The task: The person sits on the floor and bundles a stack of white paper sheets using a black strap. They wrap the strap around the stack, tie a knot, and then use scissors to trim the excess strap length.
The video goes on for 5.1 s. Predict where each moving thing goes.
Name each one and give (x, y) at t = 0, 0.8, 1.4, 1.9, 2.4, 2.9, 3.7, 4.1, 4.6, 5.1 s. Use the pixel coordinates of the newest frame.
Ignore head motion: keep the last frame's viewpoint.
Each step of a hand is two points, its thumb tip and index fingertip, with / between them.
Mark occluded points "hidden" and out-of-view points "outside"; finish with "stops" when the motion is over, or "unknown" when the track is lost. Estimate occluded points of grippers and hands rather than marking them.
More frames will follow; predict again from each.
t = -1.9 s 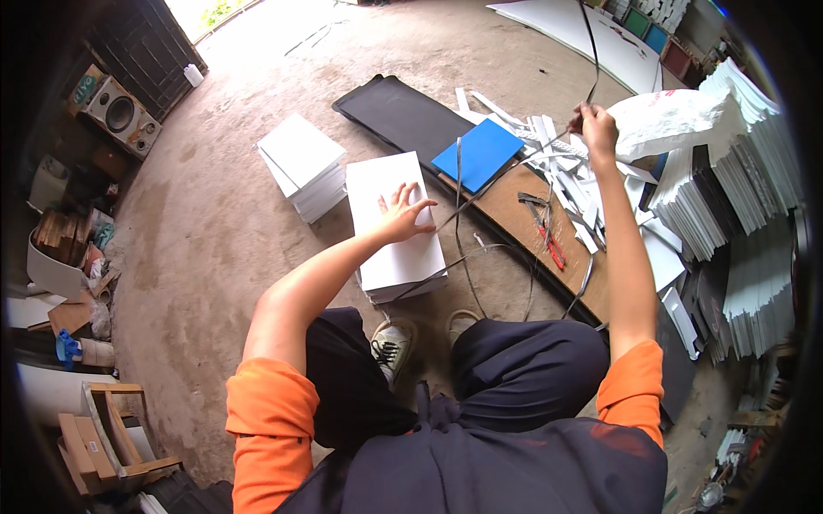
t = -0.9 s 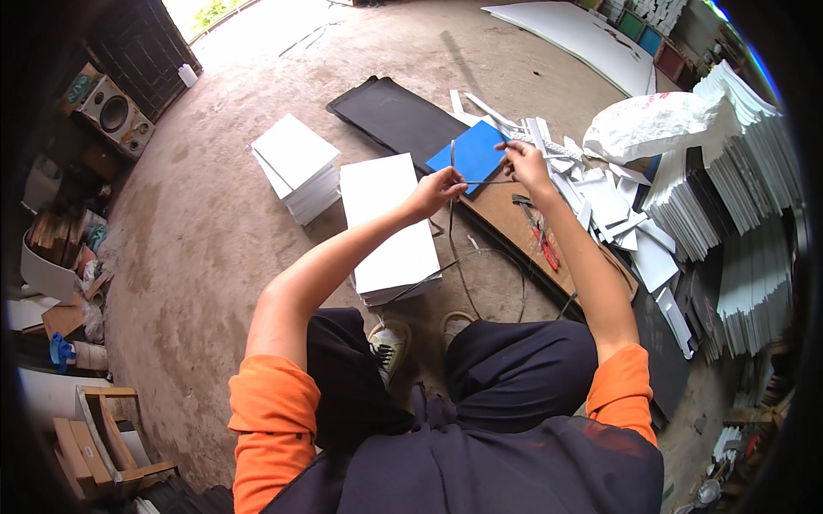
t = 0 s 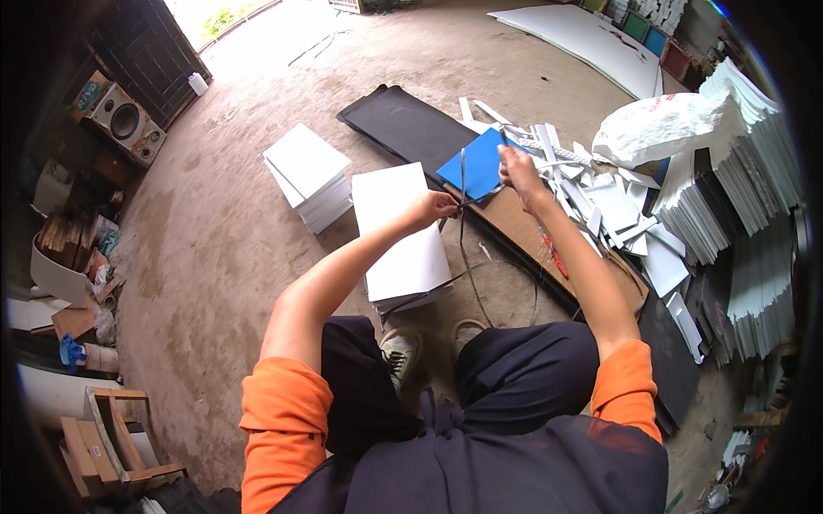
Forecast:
black strap: (463, 204) (483, 192) (487, 184) (477, 162) (428, 175) (457, 188) (471, 176) (487, 202) (464, 220) (456, 215)
left hand: (455, 209)/(455, 209) (443, 249)/(434, 200) (455, 203)/(451, 174) (442, 184)/(440, 183) (420, 180)/(421, 179) (413, 240)/(419, 202) (414, 239)/(418, 201) (407, 237)/(407, 203) (352, 263)/(343, 269) (354, 246)/(368, 254)
right hand: (499, 147)/(501, 160) (531, 138)/(532, 152) (507, 159)/(514, 179) (534, 161)/(525, 175) (427, 194)/(425, 191) (452, 171)/(451, 175) (493, 134)/(489, 142) (501, 201)/(506, 196) (476, 213)/(479, 210) (432, 219)/(444, 213)

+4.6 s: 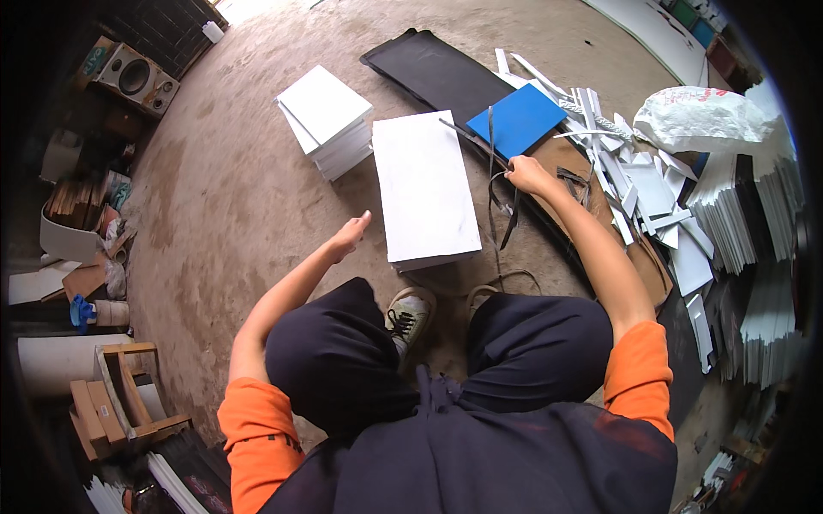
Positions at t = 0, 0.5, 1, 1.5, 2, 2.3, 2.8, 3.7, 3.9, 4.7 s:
black strap: (496, 180) (489, 174) (465, 186) (478, 175) (474, 179) (475, 170) (499, 162) (475, 170) (477, 166) (513, 117)
left hand: (371, 215)/(361, 220) (375, 197)/(389, 206) (378, 201)/(387, 200) (396, 235)/(389, 230) (400, 226)/(399, 228) (411, 222)/(407, 220) (379, 180)/(376, 188) (392, 187)/(407, 188) (398, 183)/(416, 186) (423, 119)/(428, 103)
right hand: (510, 174)/(514, 172) (462, 175)/(476, 170) (440, 186)/(464, 162) (448, 187)/(470, 164) (447, 180)/(466, 160) (444, 167)/(461, 158) (500, 163)/(500, 161) (453, 181)/(470, 174) (461, 182)/(480, 175) (551, 44)/(533, 46)

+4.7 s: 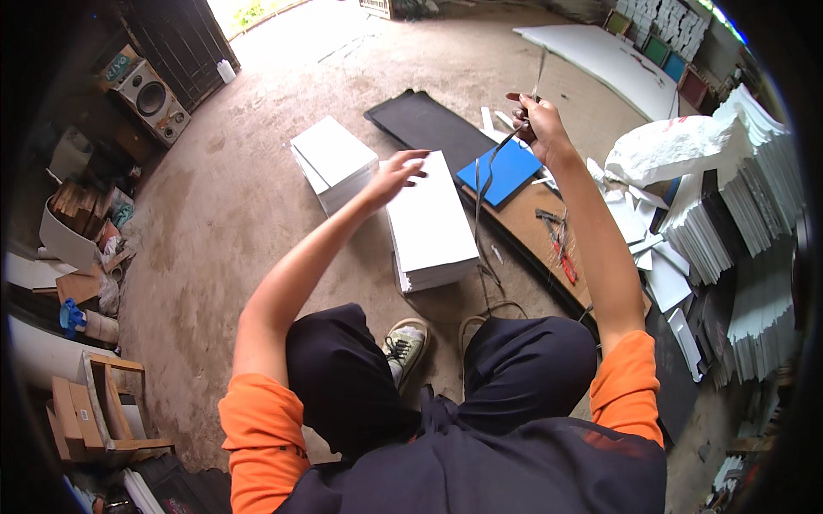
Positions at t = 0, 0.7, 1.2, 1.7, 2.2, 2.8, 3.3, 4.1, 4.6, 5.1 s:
black strap: (491, 159) (438, 199) (374, 207) (399, 202) (411, 207) (427, 205) (423, 208) (422, 201) (409, 196) (406, 202)
left hand: (420, 162)/(423, 150) (381, 131)/(383, 148) (280, 197)/(278, 210) (366, 208)/(365, 195) (391, 209)/(384, 204) (394, 212)/(387, 201) (389, 217)/(382, 207) (387, 200)/(385, 193) (377, 196)/(375, 195) (372, 206)/(372, 204)
right hand: (520, 97)/(506, 100) (466, 134)/(465, 143) (438, 211)/(436, 198) (431, 201)/(425, 189) (433, 209)/(426, 198) (453, 260)/(455, 251) (444, 330)/(443, 314) (424, 285)/(426, 280) (400, 247)/(406, 246) (390, 254)/(400, 256)

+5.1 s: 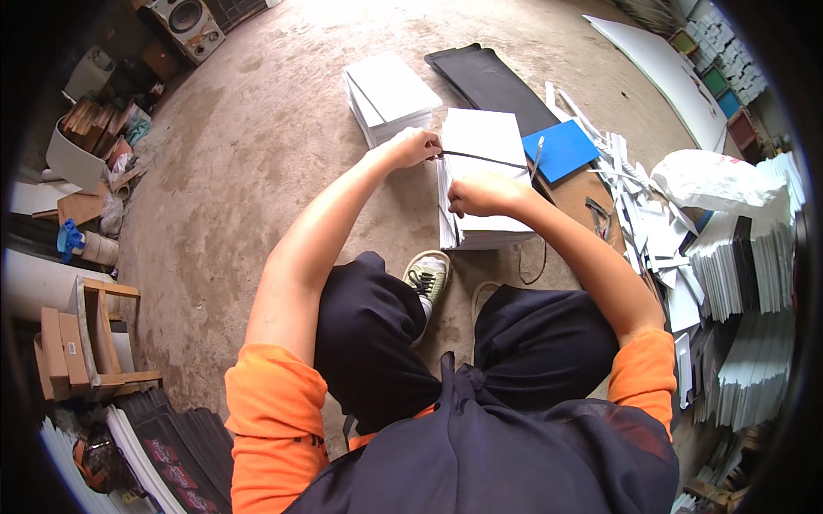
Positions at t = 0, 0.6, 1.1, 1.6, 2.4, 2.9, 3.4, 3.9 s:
black strap: (480, 158) (443, 156) (492, 154) (489, 163) (500, 167) (488, 165) (490, 161) (496, 144)
left hand: (439, 153)/(437, 150) (422, 152)/(420, 151) (437, 127)/(424, 136) (449, 128)/(443, 131) (463, 151)/(450, 154) (465, 151)/(456, 162) (463, 144)/(446, 154) (466, 125)/(465, 135)
right hand: (456, 209)/(464, 213) (463, 155)/(467, 155) (543, 137)/(545, 139) (538, 151)/(532, 159) (537, 159)/(531, 166) (511, 154)/(518, 155) (548, 130)/(547, 147) (546, 119)/(531, 124)

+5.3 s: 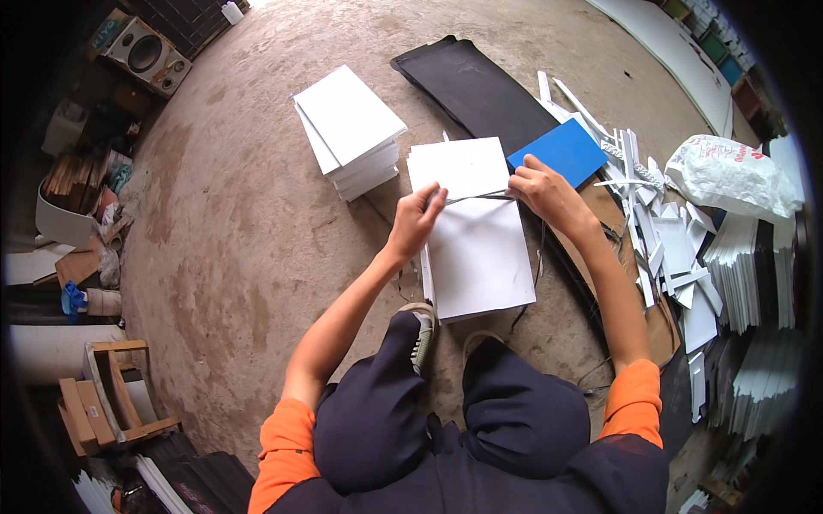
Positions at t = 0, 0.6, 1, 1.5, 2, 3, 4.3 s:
stack of white sheets: (471, 229) (471, 229) (471, 229) (471, 229) (471, 229) (440, 206) (432, 242)
black strap: (480, 197) (467, 203) (463, 196) (465, 196) (506, 206) (449, 184) (471, 232)
left hand: (447, 196)/(441, 209) (492, 303)/(476, 268) (479, 312)/(473, 270) (476, 303)/(466, 267) (449, 276)/(410, 249) (358, 263)/(384, 232) (449, 264)/(458, 267)
right hand: (515, 190)/(521, 188) (466, 160)/(466, 154) (462, 155)/(461, 147) (467, 157)/(467, 136) (536, 192)/(534, 168) (471, 247)/(469, 239) (480, 250)/(480, 259)

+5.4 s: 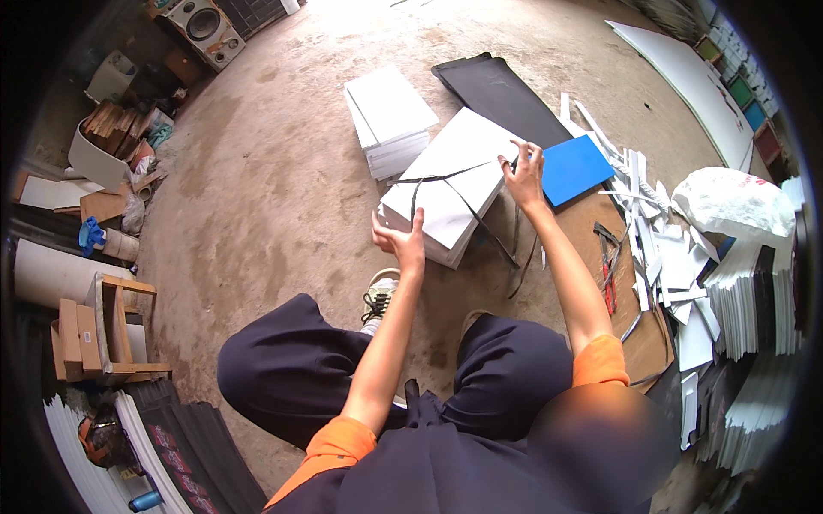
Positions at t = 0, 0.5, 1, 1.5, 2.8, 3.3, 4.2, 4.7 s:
stack of white sheets: (450, 185) (443, 185) (446, 190) (433, 190) (432, 183) (433, 182) (456, 197) (454, 194)
black strap: (444, 179) (438, 186) (431, 199) (406, 202) (401, 185) (397, 183) (423, 185) (423, 183)
left hand: (421, 211)/(368, 215) (393, 233)/(401, 225) (407, 255)/(430, 249) (406, 261)/(424, 253) (394, 233)/(421, 235) (415, 243)/(412, 232) (385, 221)/(389, 229) (387, 223)/(389, 228)
right hand: (502, 158)/(516, 140) (484, 151)/(498, 126) (510, 172)/(517, 159) (502, 168)/(498, 160) (505, 159)/(493, 162) (507, 184)/(498, 184) (516, 244)/(514, 234) (499, 247)/(503, 233)

